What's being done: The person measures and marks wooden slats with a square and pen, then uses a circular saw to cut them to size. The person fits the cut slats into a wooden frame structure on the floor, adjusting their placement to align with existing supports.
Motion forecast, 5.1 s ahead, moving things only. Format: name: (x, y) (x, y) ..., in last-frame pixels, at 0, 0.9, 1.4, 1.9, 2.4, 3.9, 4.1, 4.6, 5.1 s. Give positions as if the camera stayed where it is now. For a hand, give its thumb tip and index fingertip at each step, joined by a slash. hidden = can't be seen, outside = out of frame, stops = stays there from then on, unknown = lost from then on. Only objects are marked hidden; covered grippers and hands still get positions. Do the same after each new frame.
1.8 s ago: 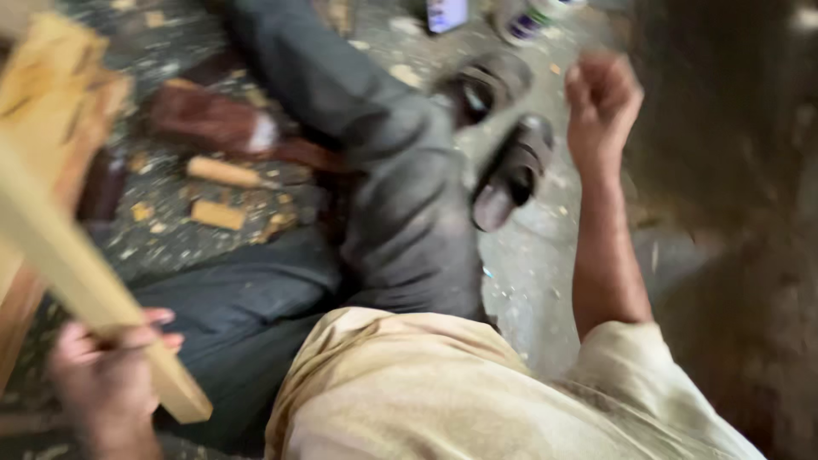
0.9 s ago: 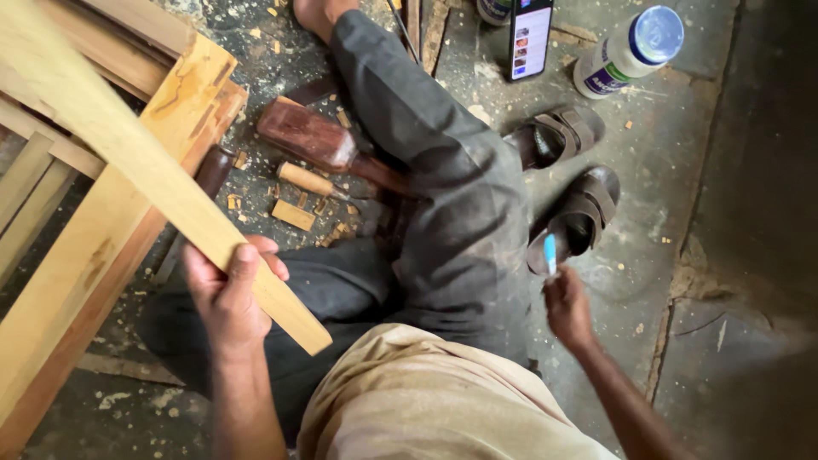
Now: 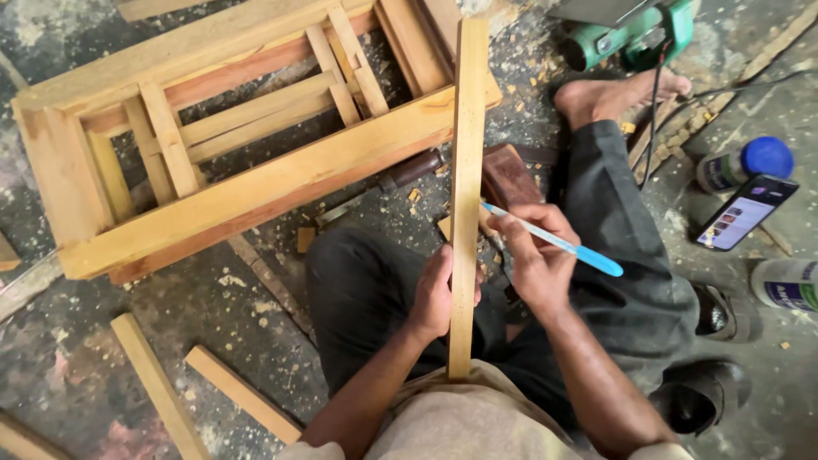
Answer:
long pale wooden slat: (467, 192) (427, 168) (462, 177) (459, 181) (439, 192) (421, 192) (409, 198) (422, 194) (428, 189)
blue and white pen: (552, 239) (524, 326) (544, 275) (516, 309) (542, 312) (514, 308) (545, 299) (550, 287) (549, 293)
left hand: (439, 247)/(470, 260) (409, 223)/(443, 213) (438, 227)/(471, 229) (438, 233)/(468, 247) (414, 217)/(457, 209) (415, 236)/(459, 216) (434, 233)/(438, 212) (457, 237)/(454, 208) (444, 226)/(454, 204)
right hand: (511, 221)/(509, 216) (482, 308)/(480, 300) (514, 264)/(509, 254) (486, 290)/(486, 283) (515, 297)/(508, 283) (485, 322)/(506, 302) (512, 303)/(512, 291) (522, 284)/(522, 278) (522, 291)/(521, 285)

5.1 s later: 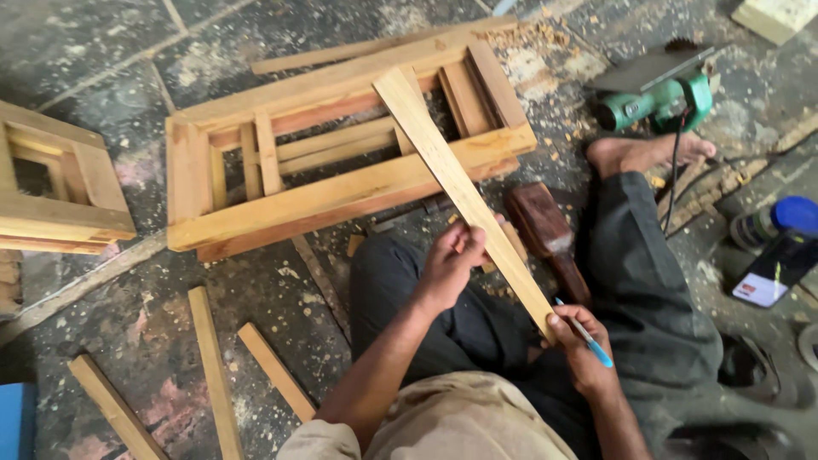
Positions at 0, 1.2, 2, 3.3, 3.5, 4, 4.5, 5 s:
long pale wooden slat: (472, 208) (444, 220) (523, 248) (518, 229) (524, 232) (529, 224) (517, 228) (506, 226)
blue and white pen: (584, 335) (569, 353) (597, 335) (640, 392) (629, 384) (565, 329) (566, 357) (574, 389)
left hand: (480, 233)/(492, 219) (430, 207)/(454, 223) (488, 229)/(534, 270) (503, 235)/(525, 245) (518, 242)/(532, 240) (518, 241)/(533, 243) (508, 236)/(523, 240) (493, 230)/(512, 234)
right hand: (552, 319)/(552, 314) (532, 350)/(547, 331) (563, 306)/(560, 295) (600, 361)/(595, 354) (598, 356)/(590, 346) (543, 295)/(542, 282) (534, 328)/(532, 315) (544, 358)/(540, 347)

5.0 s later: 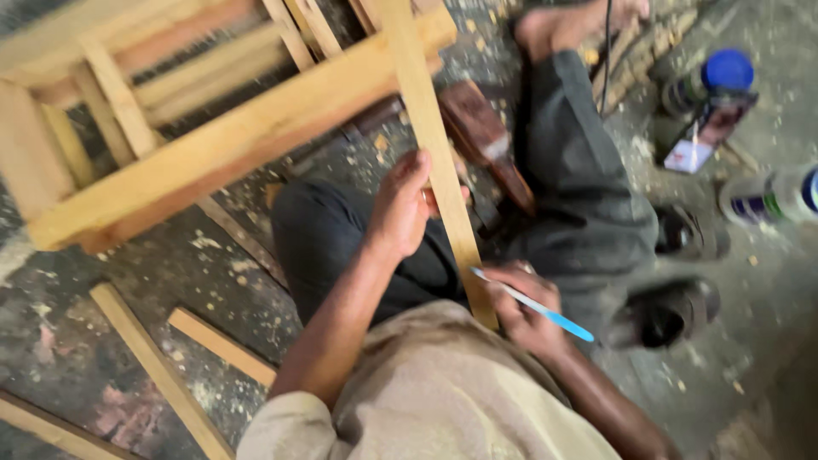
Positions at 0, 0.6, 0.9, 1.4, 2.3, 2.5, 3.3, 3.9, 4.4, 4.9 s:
long pale wooden slat: (433, 143) (379, 132) (368, 138) (344, 154) (340, 159) (347, 146) (410, 58) (183, 69) (219, 72) (305, 74)
blue and white pen: (532, 304) (499, 259) (493, 241) (468, 214) (483, 217) (474, 216) (477, 233) (487, 206) (457, 208) (464, 218)
left hand: (418, 153)/(442, 150) (357, 142)/(391, 127) (344, 143)/(377, 125) (321, 155)/(350, 134) (320, 163)/(355, 133) (306, 154)/(356, 111) (358, 135)/(341, 78) (213, 78)/(196, 45) (283, 57)/(285, 50) (356, 86)/(340, 76)
right hand: (498, 279)/(492, 269) (463, 250)/(459, 238) (460, 239)/(457, 222) (442, 217)/(448, 187) (455, 219)/(467, 187) (445, 217)/(460, 190) (455, 231)/(459, 206) (467, 204)/(471, 186) (431, 199)/(432, 183) (434, 212)/(430, 194)

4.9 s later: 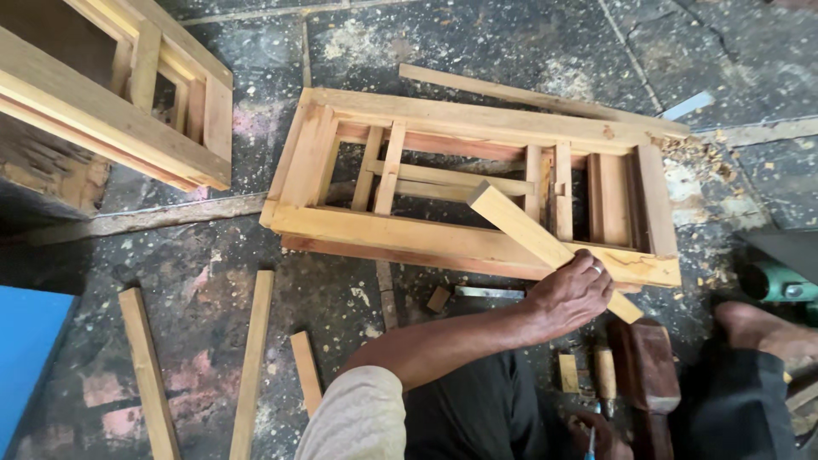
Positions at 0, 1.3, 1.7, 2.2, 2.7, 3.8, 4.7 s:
long pale wooden slat: (557, 256) (596, 343) (589, 316) (593, 320) (623, 346) (568, 285) (500, 170)
blue and white pen: (591, 445) (645, 429) (651, 431) (653, 403) (602, 407) (622, 332) (540, 180)
left hand: (597, 292)/(587, 276) (619, 407)/(609, 379) (636, 359)/(597, 311) (569, 303)/(571, 261) (656, 344)/(670, 292) (464, 228)/(461, 221) (474, 181)/(475, 150)
right hand: (561, 413)/(567, 394) (620, 408)/(580, 408) (608, 406)/(601, 393) (608, 383)/(637, 371) (568, 390)/(590, 378) (606, 324)/(614, 298) (527, 189)/(530, 164)

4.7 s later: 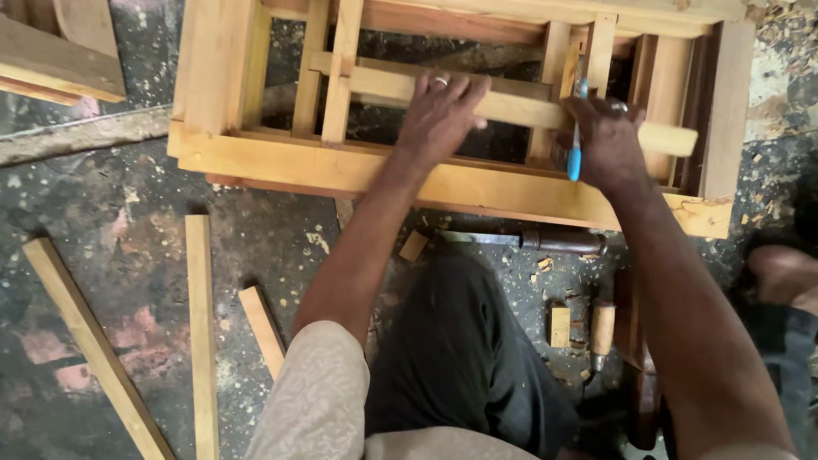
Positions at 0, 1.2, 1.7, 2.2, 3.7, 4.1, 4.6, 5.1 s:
long pale wooden slat: (521, 111) (508, 101) (507, 99) (511, 98) (436, 99) (447, 92) stops
blue and white pen: (578, 130) (570, 115) (568, 113) (571, 110) (617, 187) (622, 191) (619, 189) (615, 192)
left hand: (483, 126)/(488, 78) (474, 113)/(477, 73) (471, 110)/(474, 74) (472, 110)/(477, 72) (493, 127)/(491, 80) (496, 129)/(496, 82) (500, 127)/(499, 83) (428, 81)/(424, 39)
right hand: (557, 141)/(567, 104) (553, 120)/(550, 94) (562, 121)/(551, 95) (570, 107)/(554, 91) (618, 182)/(631, 168) (620, 178)/(628, 177) stops

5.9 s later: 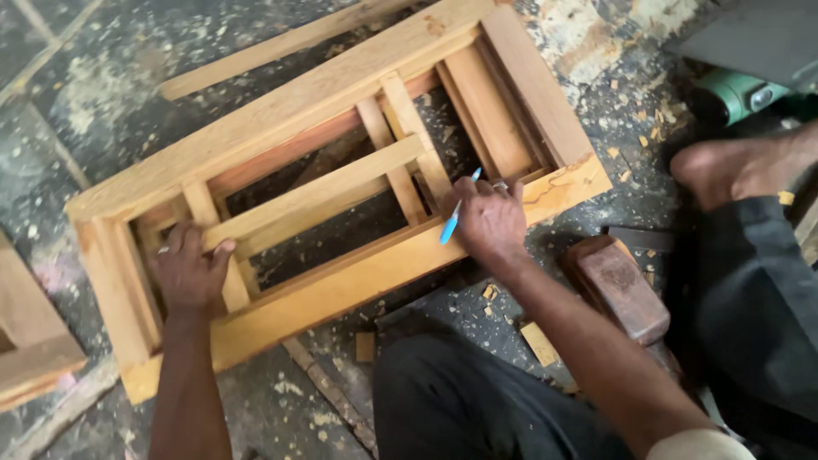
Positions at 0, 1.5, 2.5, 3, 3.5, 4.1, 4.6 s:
long pale wooden slat: (297, 199) (291, 196) (265, 208) (265, 209) (268, 210) (274, 206) (300, 209)
blue and white pen: (460, 207) (497, 189) (218, 274) (214, 279) (215, 280) (211, 281) (714, 448)
left hand: (233, 238)/(201, 223) (154, 245)/(149, 247) (154, 243)/(153, 244) (157, 242)/(154, 241) (160, 244)/(156, 241) (165, 243)/(162, 241) (203, 219)/(193, 213)
right hand: (464, 195)/(461, 187) (478, 178)/(487, 176) (198, 268)/(183, 265) (195, 270)/(180, 269) (197, 271)/(183, 271) (195, 273)/(179, 273) (652, 386)/(653, 377)

